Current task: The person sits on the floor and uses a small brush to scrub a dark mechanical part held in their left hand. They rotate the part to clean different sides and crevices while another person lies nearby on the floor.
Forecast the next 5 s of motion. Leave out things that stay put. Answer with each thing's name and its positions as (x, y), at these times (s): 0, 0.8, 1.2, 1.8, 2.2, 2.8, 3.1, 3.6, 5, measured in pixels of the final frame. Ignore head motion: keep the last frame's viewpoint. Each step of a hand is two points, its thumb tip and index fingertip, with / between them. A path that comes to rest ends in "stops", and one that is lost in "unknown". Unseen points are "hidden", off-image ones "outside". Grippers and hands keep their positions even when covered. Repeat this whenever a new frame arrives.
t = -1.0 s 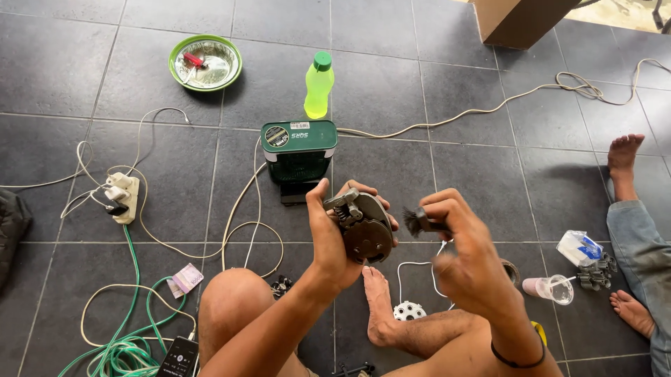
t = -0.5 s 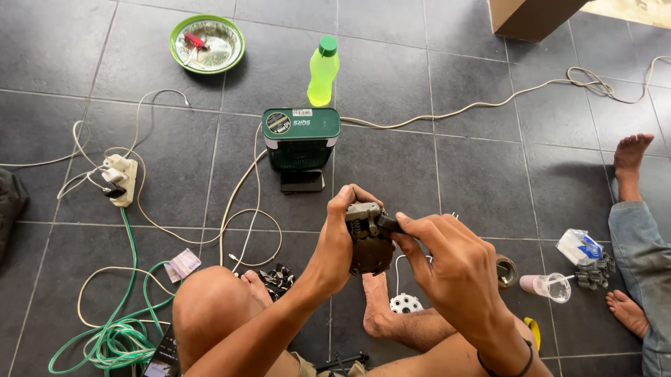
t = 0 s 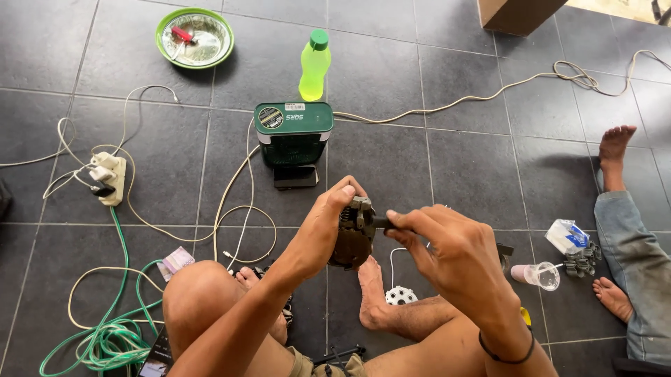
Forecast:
dark metal mechanical part with spring: (353, 231) (359, 233) (356, 218) (385, 233) (350, 223) (317, 214) (318, 214) (320, 215) (334, 224)
small black brush: (435, 236) (444, 249) (439, 226) (474, 227) (436, 232) (404, 187) (402, 181) (406, 201) (427, 199)
left hand: (352, 186)/(361, 210) (355, 189)/(364, 209) (342, 175)/(361, 188) (374, 192)/(393, 193) (312, 185)/(355, 182) (280, 174)/(324, 178) (286, 172)/(318, 174) (291, 174)/(323, 178) (312, 185)/(336, 191)
right hand: (395, 236)/(395, 227) (397, 241)/(398, 231) (404, 225)/(405, 210) (415, 243)/(411, 232) (385, 241)/(383, 229) (358, 188)/(355, 182) (365, 186)/(352, 182) (368, 201)/(357, 204) (365, 209)/(366, 204)

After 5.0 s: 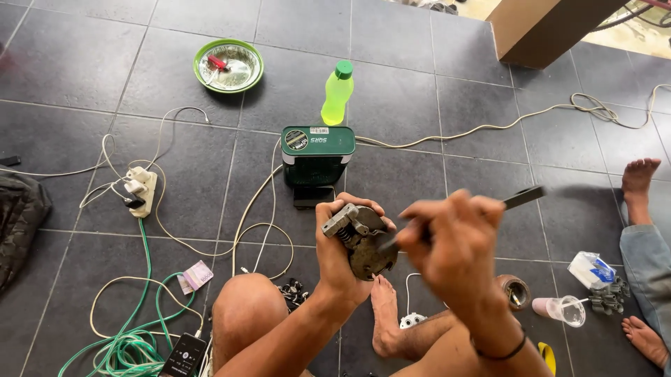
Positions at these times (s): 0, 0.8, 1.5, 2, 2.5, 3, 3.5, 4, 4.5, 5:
small black brush: (458, 220) (454, 219) (436, 235) (449, 226) (458, 217) (439, 235) (436, 238) (455, 222) (456, 227) (436, 241)
right hand: (397, 228)/(397, 222) (399, 225)/(399, 224) (395, 231)/(394, 230) (402, 221)/(400, 222) (395, 227)/(406, 220) (383, 235)/(386, 234) (390, 234)/(390, 232) (404, 224)/(402, 225) (390, 236)/(396, 234) (380, 242)/(384, 242)

